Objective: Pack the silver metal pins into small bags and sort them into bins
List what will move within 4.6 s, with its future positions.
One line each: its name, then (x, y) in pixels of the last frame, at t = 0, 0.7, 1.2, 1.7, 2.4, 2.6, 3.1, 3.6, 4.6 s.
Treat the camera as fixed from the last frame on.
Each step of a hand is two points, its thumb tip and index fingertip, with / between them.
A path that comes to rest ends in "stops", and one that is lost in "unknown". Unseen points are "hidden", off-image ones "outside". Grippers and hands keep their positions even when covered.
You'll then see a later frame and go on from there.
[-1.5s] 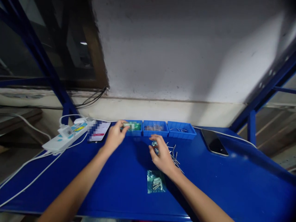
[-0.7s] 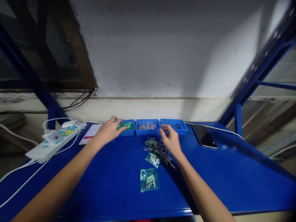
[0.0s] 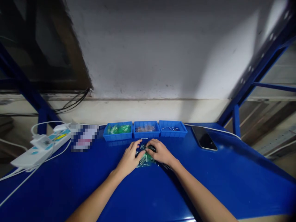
small green bag of pins: (145, 160) (140, 164) stops
small green bag of pins: (150, 158) (146, 148) (142, 146) (143, 147) (139, 143) (142, 145) (138, 146) (142, 143) (142, 147)
left hand: (143, 151)/(142, 141) (138, 145)/(141, 151) (138, 149)/(141, 148) (138, 145)/(141, 150) (133, 145)/(134, 142) (135, 148)/(139, 146) (136, 143)/(139, 144) (139, 152)/(144, 148) (141, 149)/(144, 150)
right hand: (147, 150)/(146, 148) (151, 139)/(150, 141) (147, 142)/(146, 148) (148, 142)/(144, 143) (147, 153)/(146, 148) (144, 145)/(143, 150) (146, 153)/(137, 145) (145, 142)/(143, 148) (145, 143)/(142, 145)

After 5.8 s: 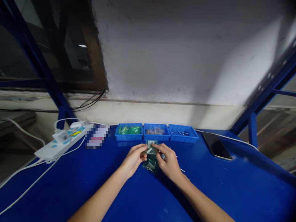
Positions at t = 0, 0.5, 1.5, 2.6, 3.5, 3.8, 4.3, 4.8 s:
small green bag of pins: (151, 148) (155, 147) (153, 147) (125, 130) (127, 129) hidden hidden hidden
left hand: (147, 143)/(149, 147) (154, 152)/(156, 149) (147, 151)/(154, 148) (122, 132)/(122, 131) (148, 143)/(150, 142) (150, 145)/(151, 147) (149, 143)/(149, 148) (148, 143)/(148, 149)
right hand: (158, 152)/(150, 145) (159, 144)/(155, 147) (159, 146)/(153, 150) (163, 144)/(160, 140) (161, 144)/(158, 143) (159, 148)/(157, 147) (156, 148)/(155, 150) (156, 148)/(154, 150)

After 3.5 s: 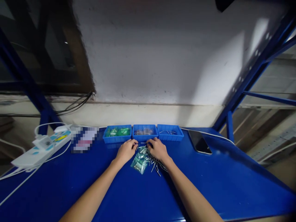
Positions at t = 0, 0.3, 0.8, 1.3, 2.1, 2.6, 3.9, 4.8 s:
silver metal pin: (143, 142) (142, 146) (139, 147) (138, 147) (140, 146) (140, 146) (136, 147) (138, 145)
left hand: (136, 144)/(138, 143) (138, 146)/(139, 147) (136, 144)/(136, 149) (135, 144)/(135, 150) (138, 146)/(139, 146) (137, 145)/(137, 150) (131, 143)/(130, 151) (135, 145)/(137, 148)
right hand: (148, 144)/(146, 143) (147, 148)/(145, 147) (143, 148)/(142, 150) (142, 149)/(141, 150) (145, 146)/(143, 149) (144, 147)/(142, 149) (144, 148)/(143, 146) (142, 148)/(142, 146)

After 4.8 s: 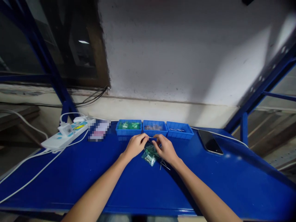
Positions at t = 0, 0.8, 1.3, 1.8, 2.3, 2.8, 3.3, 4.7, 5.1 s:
silver metal pin: (151, 138) (152, 138) (153, 139) (153, 139) (173, 130) hidden hidden hidden hidden
right hand: (155, 141)/(154, 139) (154, 140)/(154, 138) (156, 140)/(155, 141) (156, 140)/(154, 142) (175, 131)/(176, 131) (154, 144)/(152, 145) (156, 141)/(154, 142) (153, 144)/(152, 141) (156, 141)/(154, 140)

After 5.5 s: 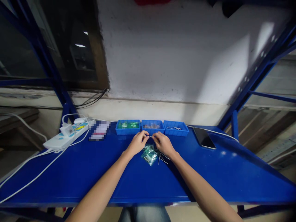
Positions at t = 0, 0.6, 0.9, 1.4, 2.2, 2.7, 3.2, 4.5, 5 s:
small green bag of pins: (149, 156) (149, 156) (149, 156) (149, 156) (149, 156) (149, 156) (149, 152) (149, 134) (152, 132)
silver metal pin: (149, 136) (150, 137) (150, 135) (151, 135) (150, 135) (150, 135) (171, 128) hidden hidden
left hand: (148, 136)/(149, 136) (147, 135)/(147, 141) (148, 135)/(148, 137) (148, 134)/(149, 138) (147, 133)/(145, 141) (147, 133)/(147, 140) (150, 145)/(149, 146) (146, 133)/(147, 132) (146, 131)/(150, 137)
right hand: (154, 137)/(152, 138) (152, 139)/(151, 138) (154, 136)/(153, 139) (154, 137)/(152, 137) (153, 137)/(152, 137) (153, 137)/(152, 137) (175, 127)/(177, 127) (154, 138)/(151, 135) (156, 135)/(152, 132)

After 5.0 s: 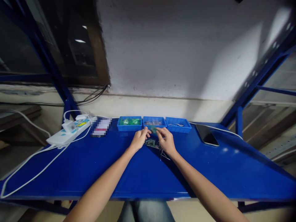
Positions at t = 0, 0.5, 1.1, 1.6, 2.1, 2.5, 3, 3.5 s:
left hand: (148, 127)/(152, 134) (149, 131)/(152, 131) (150, 129)/(153, 132) (152, 133)/(154, 132) (147, 127)/(149, 130) (152, 136)/(157, 132) (149, 129)/(149, 129) (147, 127)/(152, 134)
right hand: (157, 132)/(154, 129) (156, 130)/(152, 133) (159, 130)/(157, 129) (159, 128)/(156, 133) (155, 137)/(149, 131) (159, 129)/(158, 136) (156, 134)/(153, 131) (157, 134)/(152, 131)

